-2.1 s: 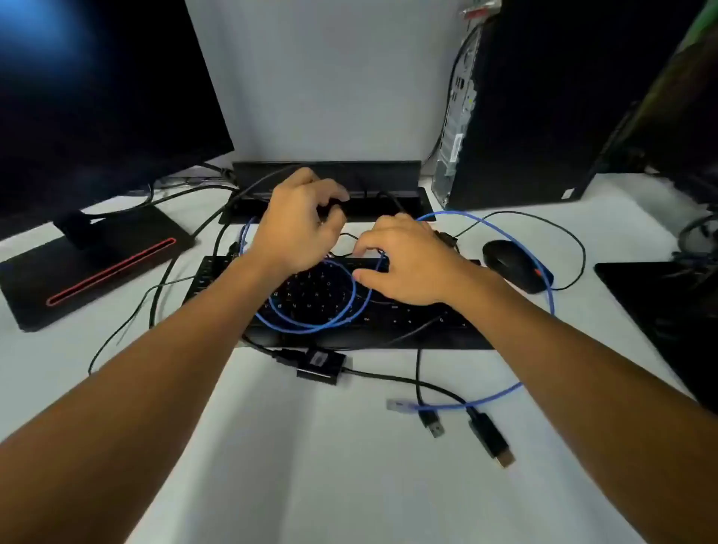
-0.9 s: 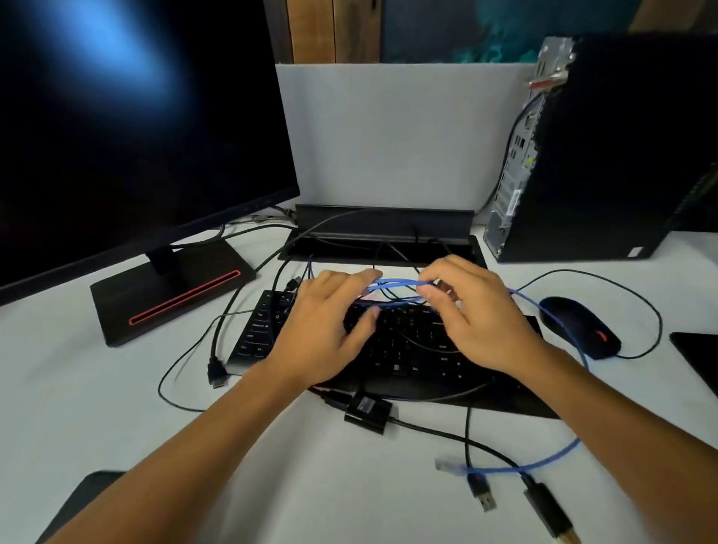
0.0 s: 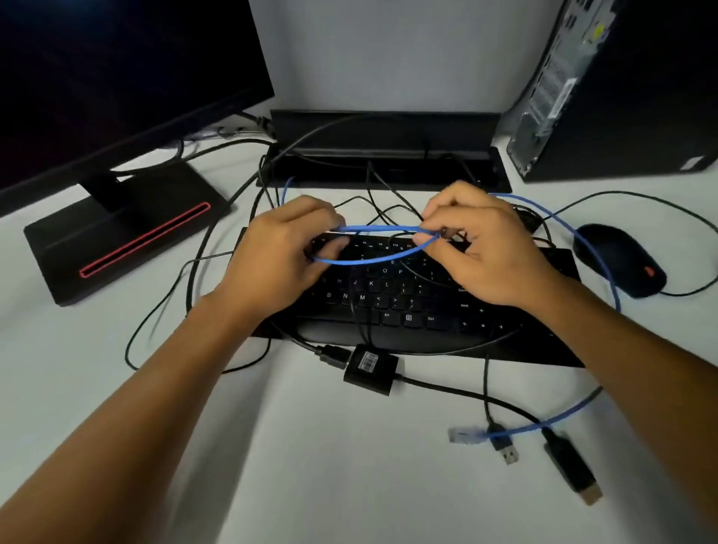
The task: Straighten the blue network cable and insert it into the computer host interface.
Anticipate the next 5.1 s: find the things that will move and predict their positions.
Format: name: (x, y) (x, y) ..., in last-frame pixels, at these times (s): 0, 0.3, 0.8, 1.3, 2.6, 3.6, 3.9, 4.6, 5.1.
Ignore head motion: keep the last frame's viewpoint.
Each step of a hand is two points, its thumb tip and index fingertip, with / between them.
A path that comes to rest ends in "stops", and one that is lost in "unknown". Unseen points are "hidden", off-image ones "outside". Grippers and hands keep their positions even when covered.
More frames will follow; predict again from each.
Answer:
blue network cable: (376, 231) (416, 129) (482, 95) (398, 38) (406, 33) outside (268, 130) (329, 106) (306, 118)
left hand: (343, 234)/(340, 228) (358, 187)/(358, 179) (351, 151)/(369, 142) (290, 101)/(311, 117) (331, 145)/(349, 176) (269, 102)/(289, 132) (248, 94)/(284, 88) (337, 152)/(364, 161) (269, 133)/(299, 144)
right hand: (419, 236)/(417, 234) (466, 173)/(457, 186) (511, 166)/(506, 154) (476, 151)/(469, 152) outside outside (437, 189)/(409, 197) (368, 106)/(342, 109) (503, 171)/(512, 182)

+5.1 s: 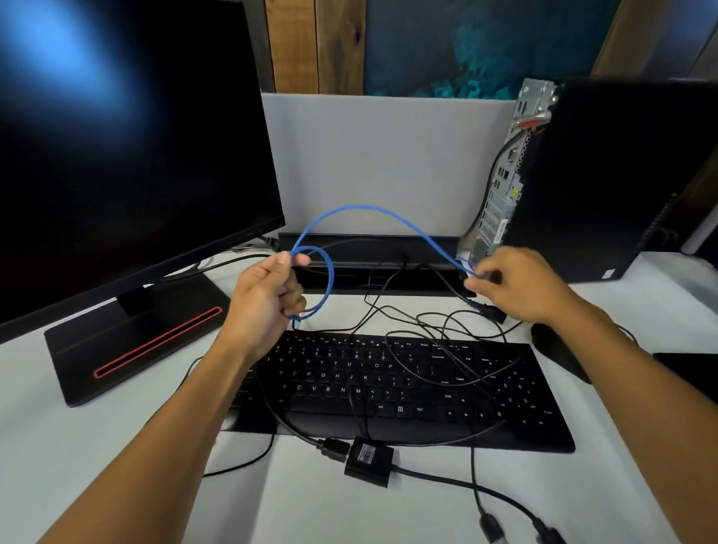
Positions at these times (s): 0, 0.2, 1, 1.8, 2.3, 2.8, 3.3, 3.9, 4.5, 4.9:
blue network cable: (325, 256) (338, 263) (327, 265) (303, 271) (300, 262) (312, 252) (302, 250) (307, 223) (301, 230) (310, 228)
left hand: (286, 256)/(309, 264) (314, 264)/(319, 291) (302, 254)/(298, 295) (294, 247)/(302, 284) (280, 241)/(282, 277) (278, 236)/(275, 278) (240, 234)/(239, 271) (277, 234)/(285, 257) (268, 242)/(276, 263) (282, 239)/(288, 263)
right hand: (465, 283)/(473, 291) (493, 253)/(484, 264) (498, 178)/(465, 203) (343, 285)/(324, 284) (315, 267)/(306, 236) (424, 182)/(445, 185) (480, 220)/(505, 229) (406, 265)/(394, 274) (469, 140)/(451, 158) (454, 158)/(437, 160)

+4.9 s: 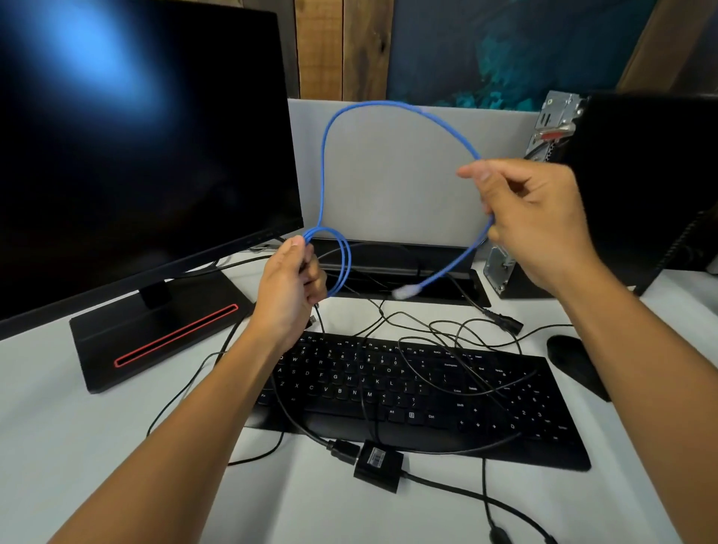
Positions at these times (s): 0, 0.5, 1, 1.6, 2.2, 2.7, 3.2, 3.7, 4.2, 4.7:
blue network cable: (331, 231) (350, 229) (409, 199) (416, 215) (411, 208) (391, 207) (372, 193) (365, 185) (397, 190) (401, 203)
left hand: (302, 241)/(307, 264) (323, 236)/(333, 259) (390, 190)/(389, 215) (396, 209)/(398, 228) (380, 206)/(386, 220) (348, 205)/(353, 202) (324, 171)/(329, 189) (325, 161)/(336, 175) (382, 177)/(396, 189) (371, 203)/(392, 216)
right hand: (477, 167)/(460, 168) (388, 205)/(375, 189) (445, 168)/(427, 153) (427, 204)/(414, 215) (420, 237)/(398, 258) (484, 269)/(475, 281) (564, 316)/(571, 333) (533, 324)/(535, 339) (554, 228)/(545, 236) (529, 220)/(516, 229)

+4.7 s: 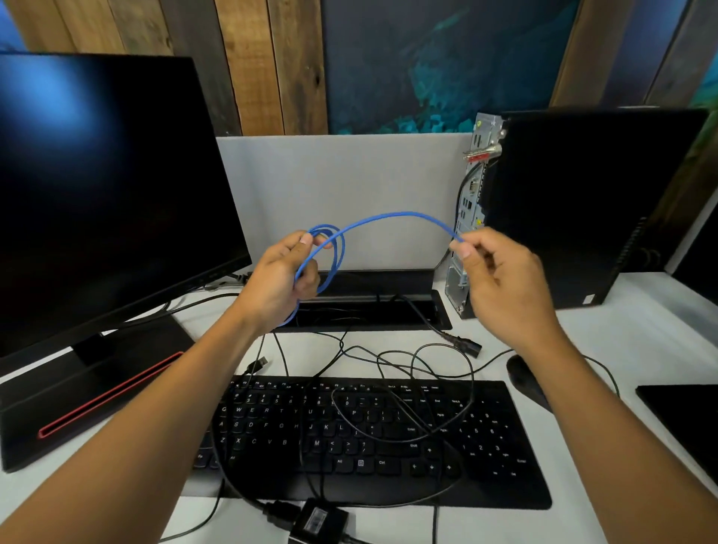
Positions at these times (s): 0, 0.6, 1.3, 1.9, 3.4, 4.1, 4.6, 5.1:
blue network cable: (334, 237) (332, 260) (327, 285) (325, 281) (355, 262) (343, 268) (338, 269) (377, 257)
left hand: (308, 238)/(330, 249) (320, 259)/(336, 265) (321, 277)/(326, 297) (302, 248)/(303, 292) (315, 245)/(323, 262) (321, 258)/(338, 256) (295, 240)/(308, 256) (338, 233)/(340, 257)
right hand: (462, 245)/(451, 255) (353, 273)/(348, 272) (355, 284)/(343, 268) (451, 221)/(482, 261) (405, 260)/(400, 263) (357, 280)/(340, 271) (423, 264)/(434, 286) (470, 246)/(478, 271)

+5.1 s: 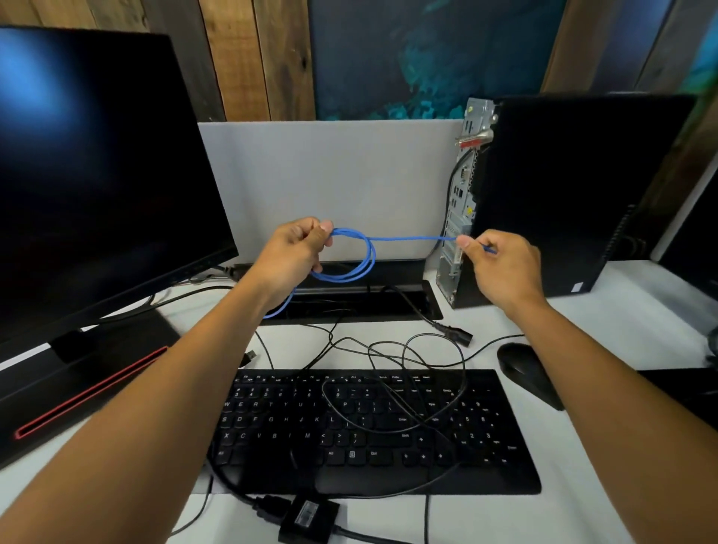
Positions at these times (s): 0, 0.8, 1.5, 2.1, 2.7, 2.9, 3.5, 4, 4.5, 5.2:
blue network cable: (368, 247) (379, 235) (396, 239) (393, 245) (387, 269) (390, 272) (404, 295) (426, 298) (399, 287) (394, 280)
left hand: (328, 222)/(330, 247) (338, 236)/(350, 233) (343, 317)/(333, 311) (355, 303)/(352, 312) (360, 294)/(343, 303) (374, 267)/(370, 265) (384, 305)/(377, 310) (425, 307)/(411, 324) (415, 245)/(431, 234) (438, 200)/(446, 191)
right hand: (461, 235)/(470, 260) (475, 213)/(466, 218) (482, 234)/(473, 241) (471, 250)/(466, 254) (451, 268)/(452, 270) (453, 273)/(456, 276) (433, 256)/(419, 251) (441, 272)/(429, 266) (439, 230)/(433, 218) (497, 113)/(495, 90)

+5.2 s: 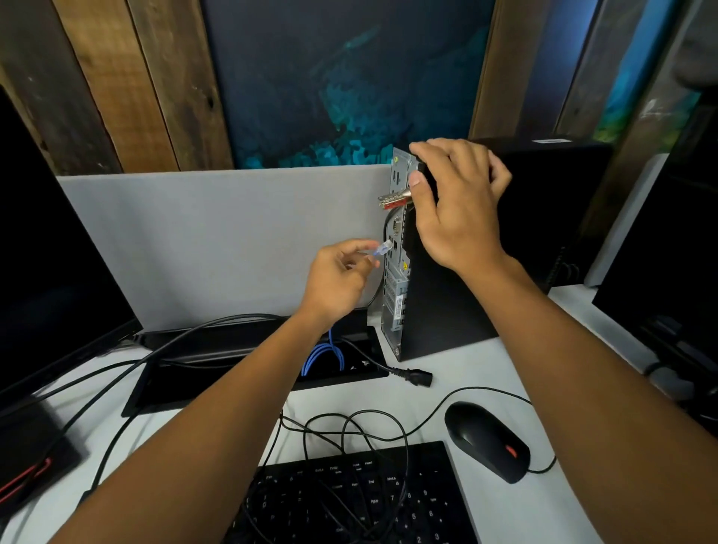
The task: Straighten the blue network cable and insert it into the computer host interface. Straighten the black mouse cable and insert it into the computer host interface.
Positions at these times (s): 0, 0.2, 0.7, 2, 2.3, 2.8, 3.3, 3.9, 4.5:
blue network cable: (329, 347) (330, 346) (335, 340) (339, 315) (328, 332) (330, 328) (331, 340) (332, 345) (309, 368)
left hand: (371, 255)/(379, 244) (380, 245)/(384, 244) (385, 239)/(383, 258) (315, 361)/(311, 367) (313, 352)/(319, 355) (286, 366)/(283, 370) (314, 371)/(300, 375) (317, 373)/(305, 373) (283, 411)/(288, 415)
right hand: (421, 172)/(418, 145) (418, 173)/(416, 147) (411, 178)/(413, 149) (383, 376)/(381, 384) (381, 381)/(378, 388) (377, 382)/(377, 391) (352, 366)/(365, 384) (334, 376)/(338, 383) (370, 420)/(368, 406)

